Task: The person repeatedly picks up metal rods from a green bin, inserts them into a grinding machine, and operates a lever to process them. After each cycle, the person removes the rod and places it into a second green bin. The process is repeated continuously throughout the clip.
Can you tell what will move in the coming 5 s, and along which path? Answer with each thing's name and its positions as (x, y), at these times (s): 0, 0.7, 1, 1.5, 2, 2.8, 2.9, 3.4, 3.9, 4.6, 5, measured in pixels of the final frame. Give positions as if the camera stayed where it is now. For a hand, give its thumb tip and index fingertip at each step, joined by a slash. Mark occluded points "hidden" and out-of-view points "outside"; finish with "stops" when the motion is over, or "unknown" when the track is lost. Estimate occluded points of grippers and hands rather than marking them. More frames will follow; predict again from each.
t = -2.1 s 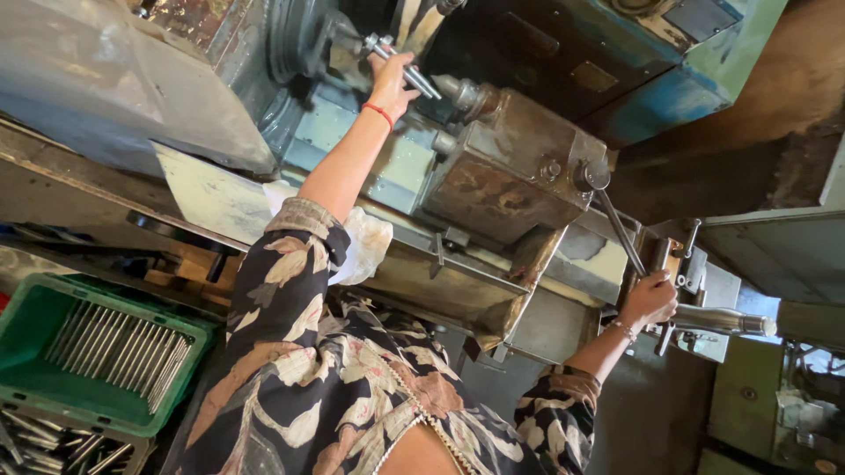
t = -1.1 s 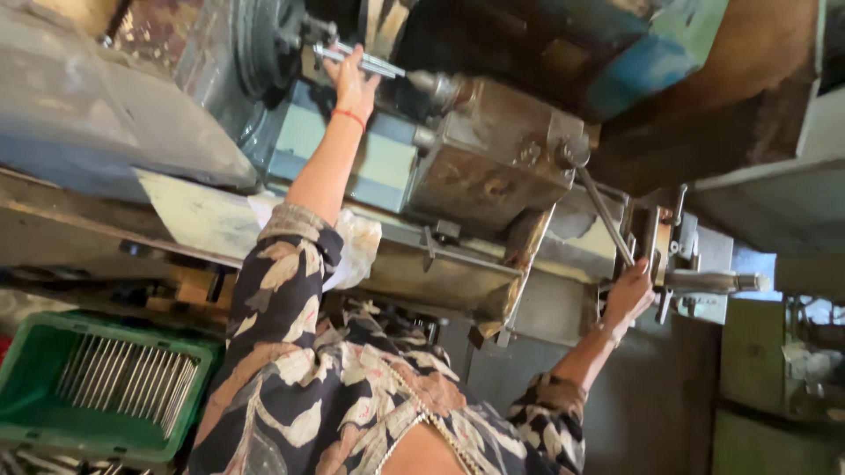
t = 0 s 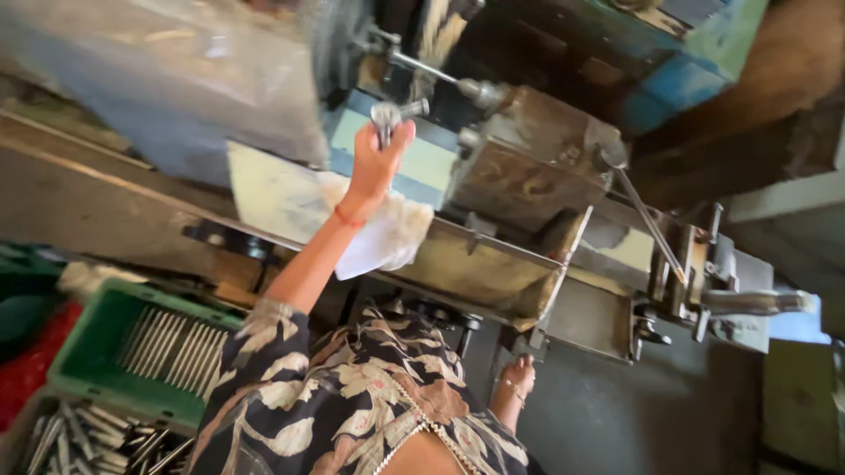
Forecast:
steel rod: (384, 131) (200, 312) (167, 340) (169, 354) (149, 358) (235, 363) (239, 360) (230, 375) stops
steel rod: hidden hidden hidden hidden hidden hidden hidden hidden (63, 459) (271, 381) (293, 416)
metal ring clamp with screw handle: (393, 112) (191, 325) (149, 367) (144, 386) (116, 398) (238, 353) (248, 359) (295, 377) (303, 386) (295, 370) (310, 392)
left hand: (409, 122)/(400, 140) (203, 309)/(199, 323) (159, 339)/(159, 369) (158, 362)/(148, 388) (122, 370)/(122, 400) (194, 388)/(196, 380) (194, 384)/(195, 378) (42, 457)/(19, 454) (60, 440)/(57, 457) (283, 387)/(277, 356) (308, 407)/(305, 380)
right hand: (535, 345)/(530, 349) (243, 322)/(242, 332) (182, 341)/(186, 357) (176, 365)/(173, 377) (145, 385)/(143, 380) (263, 365)/(266, 353) (272, 372)/(278, 359) (313, 390)/(318, 379) (321, 398)/(324, 387) (321, 386)/(318, 374) (346, 406)/(338, 398)

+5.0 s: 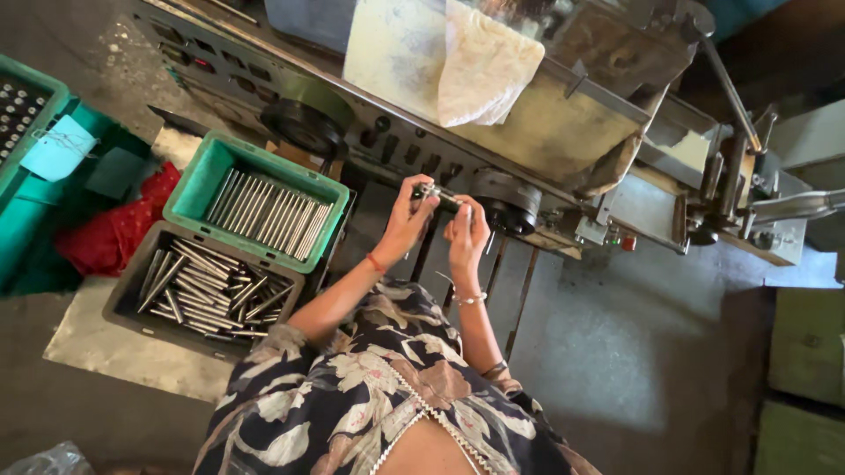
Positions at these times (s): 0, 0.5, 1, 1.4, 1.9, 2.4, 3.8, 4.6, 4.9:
steel rod: (420, 211) (436, 244) (434, 315) (458, 328) (492, 298) (430, 239) outside outside outside
metal ring clamp with screw handle: (434, 193) (455, 235) (473, 282) (487, 293) (506, 290) (459, 204) outside hidden hidden
long metal lever: (730, 92) (730, 92) (730, 92) (730, 92) (730, 92) (730, 92) (730, 92) (712, 94) (714, 93)
left hand: (436, 201)/(430, 182) (467, 250)/(459, 236) (491, 284)/(477, 287) (513, 311)/(499, 306) (531, 311)/(514, 297) (474, 206)/(465, 205) outside outside outside
right hand: (466, 206)/(456, 202) (478, 243)/(470, 257) (489, 303)/(503, 302) (512, 316)/(512, 308) (530, 318)/(525, 298) (476, 246)/(476, 252) (776, 75)/(774, 94) (779, 91)/(754, 118) (781, 93)/(749, 120)

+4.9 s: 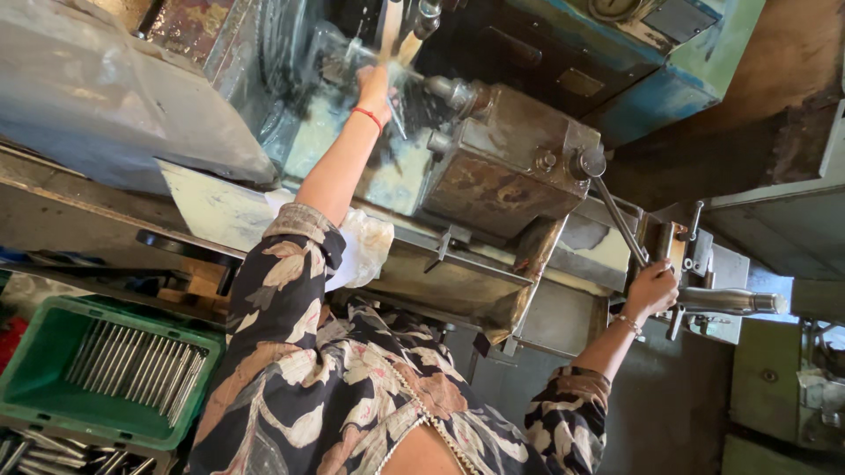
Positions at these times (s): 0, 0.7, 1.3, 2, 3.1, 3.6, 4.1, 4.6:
steel rod: (389, 65) (395, 76) (395, 70) (372, 62) (162, 314) (77, 429) outside outside
steel rod: (392, 110) (399, 102) (408, 70) (391, 60) (349, 100) hidden hidden hidden
metal ring clamp with screw handle: hidden hidden (380, 46) (356, 45) (312, 90) hidden hidden hidden
metal ring clamp with screw handle: (354, 50) (365, 49) (364, 45) (340, 50) (175, 302) (100, 414) (59, 458) (33, 455)
long metal lever: (619, 222) (621, 221) (623, 218) (621, 220) (621, 245) stops
left hand: (393, 50)/(384, 53) (404, 48)/(393, 39) (411, 47)/(384, 32) (381, 33)/(353, 24) (189, 299)/(175, 305) (108, 391)/(108, 420) (61, 436)/(63, 467) (40, 429)/(46, 456)
right hand: (677, 250)/(648, 271) (674, 249)/(663, 264) (685, 249)/(658, 264) (656, 261)/(653, 273) (401, 328)/(390, 334) (144, 401)/(146, 417) (87, 448)/(84, 439) (51, 462)/(53, 440)

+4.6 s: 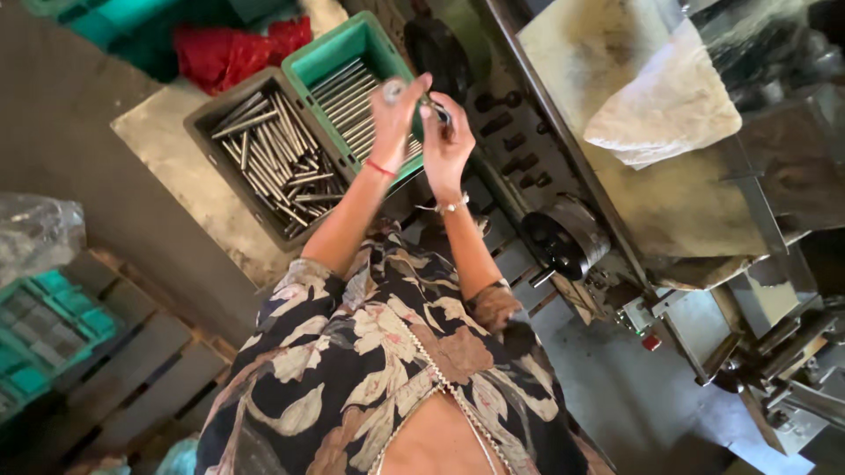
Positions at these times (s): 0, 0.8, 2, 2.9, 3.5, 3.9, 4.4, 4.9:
steel rod: (392, 92) (399, 152) (397, 164) stops
steel rod: hidden hidden (327, 136) (476, 171) (482, 162) (488, 182) (504, 197) (465, 228)
metal ring clamp with screw handle: (404, 95) (529, 158) (482, 159) (497, 157) (498, 166) (500, 185) (518, 202) (510, 208)
left hand: (423, 78)/(407, 104) (384, 145)/(384, 146) (355, 146)/(351, 150) (499, 168)/(499, 142) (510, 176)/(498, 170) (517, 200)/(507, 189) (531, 214)/(523, 206) (518, 209)/(510, 208)
right hand: (428, 105)/(437, 91) (544, 175)/(548, 171) (498, 173)/(499, 166) (529, 183)/(517, 176) (511, 196)/(516, 196) (505, 218)/(521, 209) (521, 235)/(537, 226) (507, 252)/(503, 262)

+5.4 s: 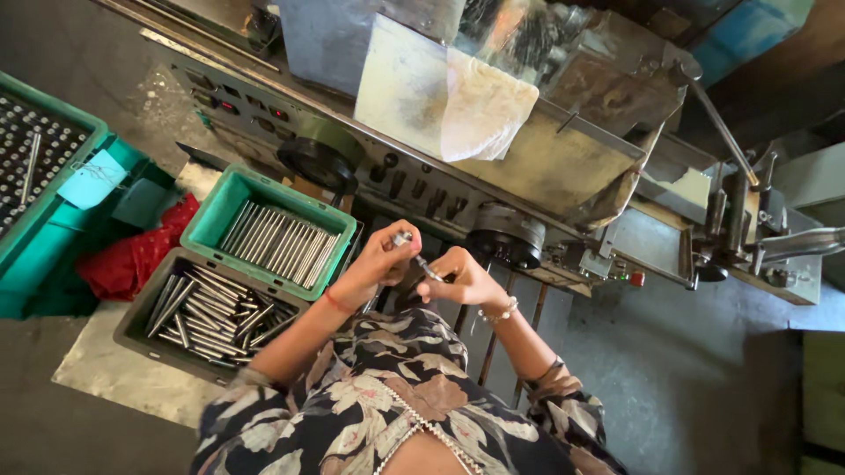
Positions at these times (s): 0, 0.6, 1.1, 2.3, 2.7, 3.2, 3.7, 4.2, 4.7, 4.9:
steel rod: (393, 247) (324, 249) (439, 113) (526, 23) (527, 22) (528, 16) outside outside outside outside
metal ring clamp with screw handle: (409, 245) (302, 247) (441, 47) hidden hidden hidden outside outside outside outside
long metal lever: (723, 132) (723, 132) (723, 132) (718, 118) (715, 116) (715, 119) (719, 118) (720, 117) (717, 120) (713, 124)
left hand: (416, 245)/(413, 247) (301, 221)/(304, 232) (441, 68)/(436, 65) outside outside outside outside outside outside outside
right hand: (422, 288)/(430, 296) (465, 248)/(481, 263) (613, 148)/(621, 164) (774, 133)/(756, 153) (772, 133)/(753, 154) (764, 139)/(749, 162) (776, 132)/(758, 155) (781, 131)/(754, 154) (764, 141)/(747, 162) (757, 146)/(741, 166)

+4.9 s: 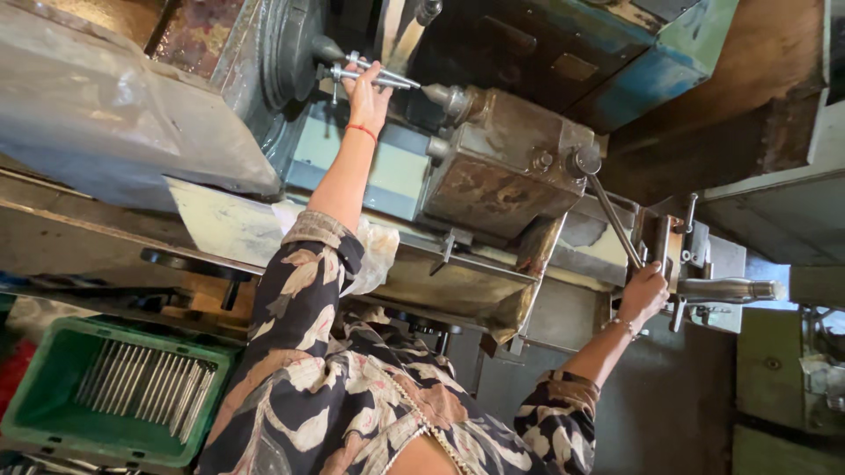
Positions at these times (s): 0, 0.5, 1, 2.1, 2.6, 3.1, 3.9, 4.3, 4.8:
steel rod: (371, 79) (386, 63) (207, 304) outside (79, 469) (119, 432) outside outside (152, 457)
steel rod: (385, 73) (373, 86) (356, 105) hidden hidden hidden hidden hidden hidden
metal ring clamp with screw handle: (335, 78) (349, 27) (188, 268) outside (73, 451) (130, 412) (120, 470) (77, 470) (179, 434)
metal ring clamp with screw handle: (354, 58) (341, 73) (322, 94) hidden hidden hidden hidden hidden hidden
left hand: (380, 51)/(352, 44) (391, 27)/(378, 48) (224, 272)/(217, 286) outside (100, 449)/(108, 453) (132, 429)/(131, 414) (116, 464)/outside (79, 443)/(85, 469) (163, 451)/(160, 448)
right hand: (658, 257)/(644, 270) (540, 344)/(536, 358) (545, 342)/(543, 356) outside outside (208, 452)/(231, 445) (145, 435)/(147, 442) (100, 466)/(100, 457) (211, 443)/(217, 423)

